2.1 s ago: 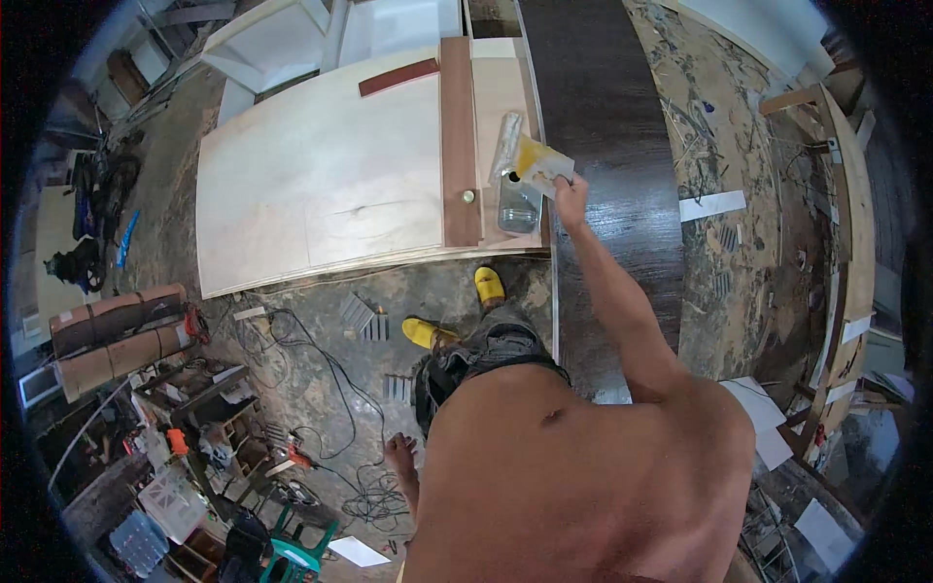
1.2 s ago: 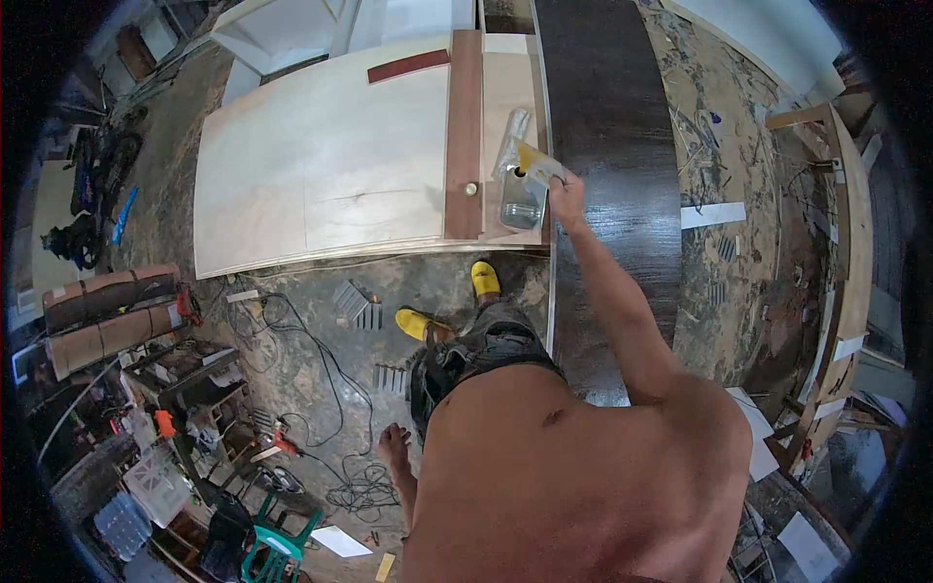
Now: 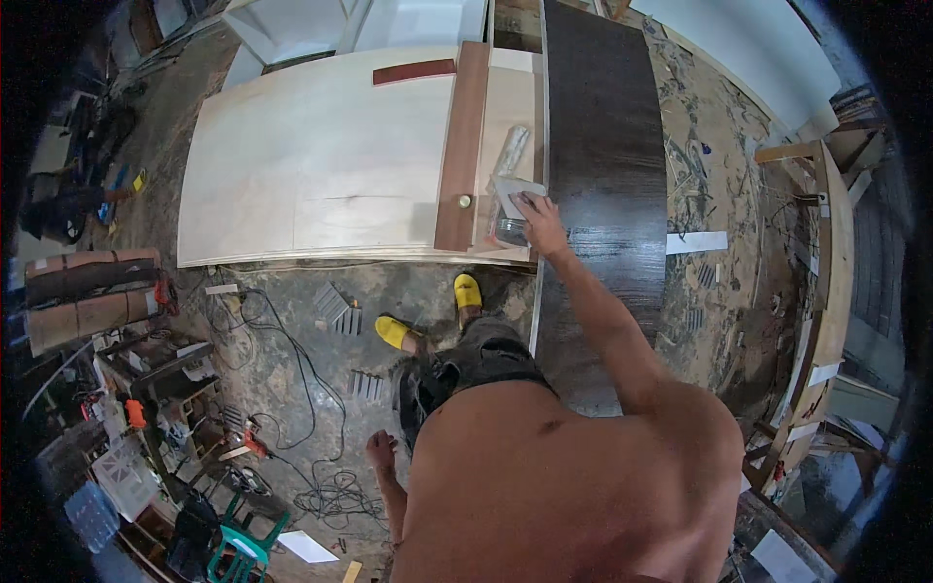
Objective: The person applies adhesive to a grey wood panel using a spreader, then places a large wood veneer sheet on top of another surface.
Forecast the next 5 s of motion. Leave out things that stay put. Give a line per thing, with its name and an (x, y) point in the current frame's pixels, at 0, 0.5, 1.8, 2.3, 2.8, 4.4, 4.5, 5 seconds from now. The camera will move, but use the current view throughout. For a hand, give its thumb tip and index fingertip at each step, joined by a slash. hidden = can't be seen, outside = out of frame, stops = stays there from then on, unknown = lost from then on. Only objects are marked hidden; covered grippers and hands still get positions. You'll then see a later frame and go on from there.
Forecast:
flat glue-stained spreader: (518, 195) (527, 197) (592, 187) (500, 185) stops
left hand: (377, 431)/(383, 431) (373, 433)/(376, 434) (375, 413)/(380, 412) (365, 397)/(375, 401) (351, 343)/(359, 350) (325, 313)/(326, 315) (360, 348)/(361, 348) (401, 387)/(396, 379)
right hand: (524, 222)/(511, 197) (543, 218)/(532, 193) (602, 207)/(592, 186) (512, 212)/(499, 188) (508, 210)/(507, 189) (461, 475)/(466, 467) (450, 484)/(454, 479) (537, 448)/(531, 447)

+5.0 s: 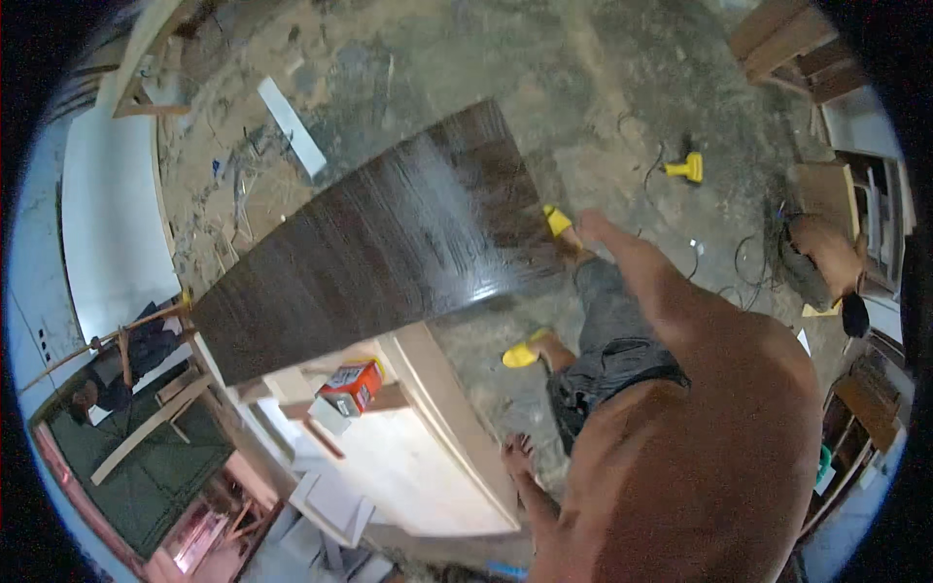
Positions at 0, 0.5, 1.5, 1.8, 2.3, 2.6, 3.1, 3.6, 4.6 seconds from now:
dark wood veneer sheet: (376, 248) (344, 273) (284, 321) (274, 333) (298, 311) (273, 318) (269, 317) (302, 298) (292, 256)
left hand: (496, 440)/(499, 434) (542, 399)/(535, 398) (330, 372)/(338, 349) (320, 380)/(328, 362) (364, 373)/(382, 356) (354, 374)/(374, 356) (334, 384)/(354, 360) (293, 391)/(300, 367) (215, 383)/(210, 367)
right hand: (553, 223)/(559, 223) (533, 248)/(526, 252) (438, 205)/(416, 208) (376, 252)/(372, 246) (386, 276)/(388, 268) (299, 308)/(309, 300) (318, 275)/(322, 272) (454, 287)/(437, 246) (708, 197)/(673, 137)

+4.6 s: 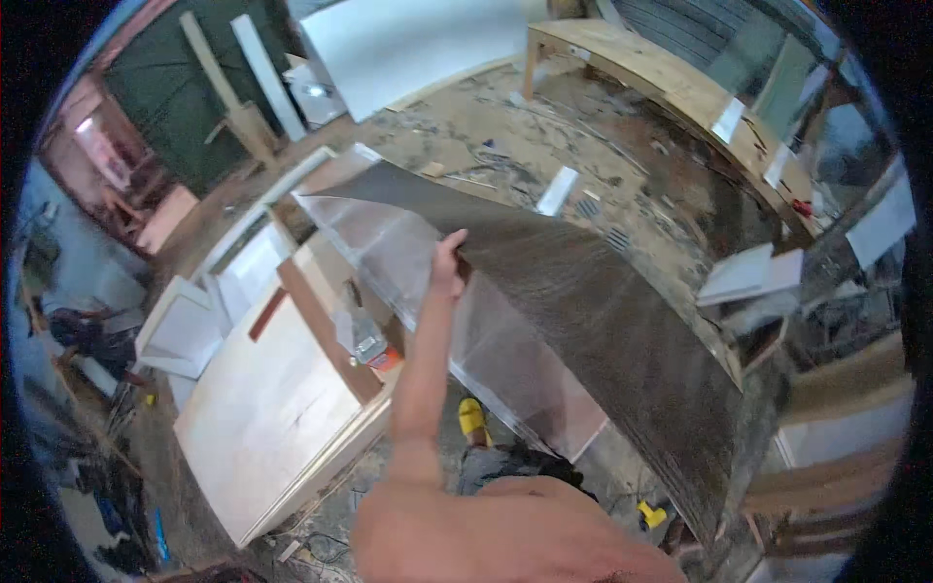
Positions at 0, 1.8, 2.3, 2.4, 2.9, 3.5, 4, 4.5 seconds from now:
dark wood veneer sheet: (561, 291) (123, 451) (126, 503) (124, 512) (160, 346) (250, 317) (305, 371) (307, 396)
right hand: (746, 470)/(747, 451) (580, 197)/(456, 127) (187, 307)/(164, 297) (169, 321)/(152, 312) (186, 307)/(176, 302) (274, 218)/(267, 227) (326, 233)/(325, 240) (356, 277)/(359, 277)

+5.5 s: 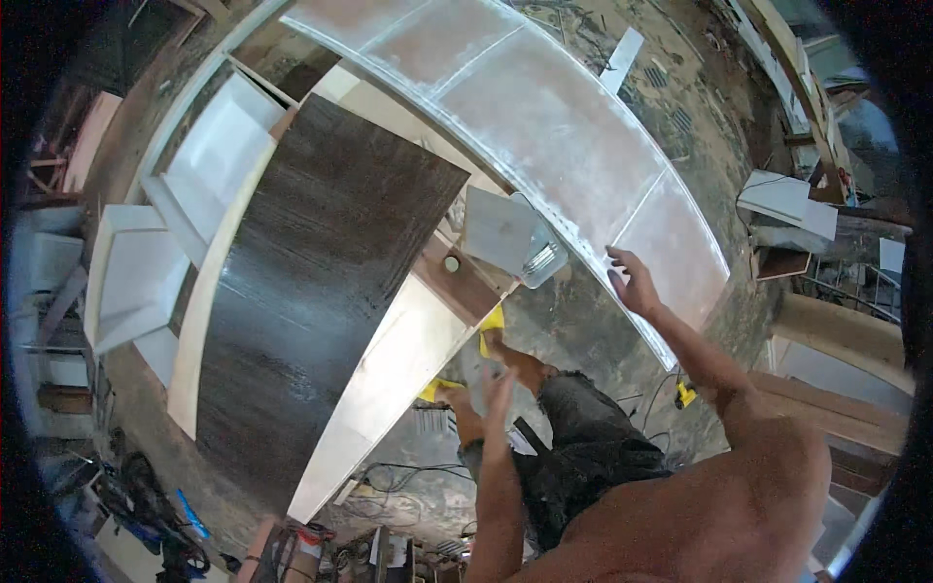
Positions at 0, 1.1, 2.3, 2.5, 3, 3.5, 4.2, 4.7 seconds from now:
flat glue-stained spreader: (499, 230) (768, 268) (630, 517) (675, 490) (663, 513) (743, 473) (842, 351) (844, 315)
orange and silver glue can: (541, 258) (541, 258) (544, 313) (594, 317) (698, 295) (701, 281) (701, 291) (726, 274)
left hand: (514, 370)/(503, 362) (476, 370)/(460, 345) (557, 296)/(539, 295) (599, 308)/(585, 302) (695, 308)/(693, 293) (695, 322)/(685, 287) (704, 303)/(689, 305) (727, 281)/(715, 277)
right hand: (610, 267)/(607, 242) (748, 286)/(743, 280) (623, 530)/(621, 525) (665, 503)/(664, 500) (661, 522)/(659, 517) (743, 487)/(742, 479) (841, 366)/(839, 356) (847, 325)/(844, 316)

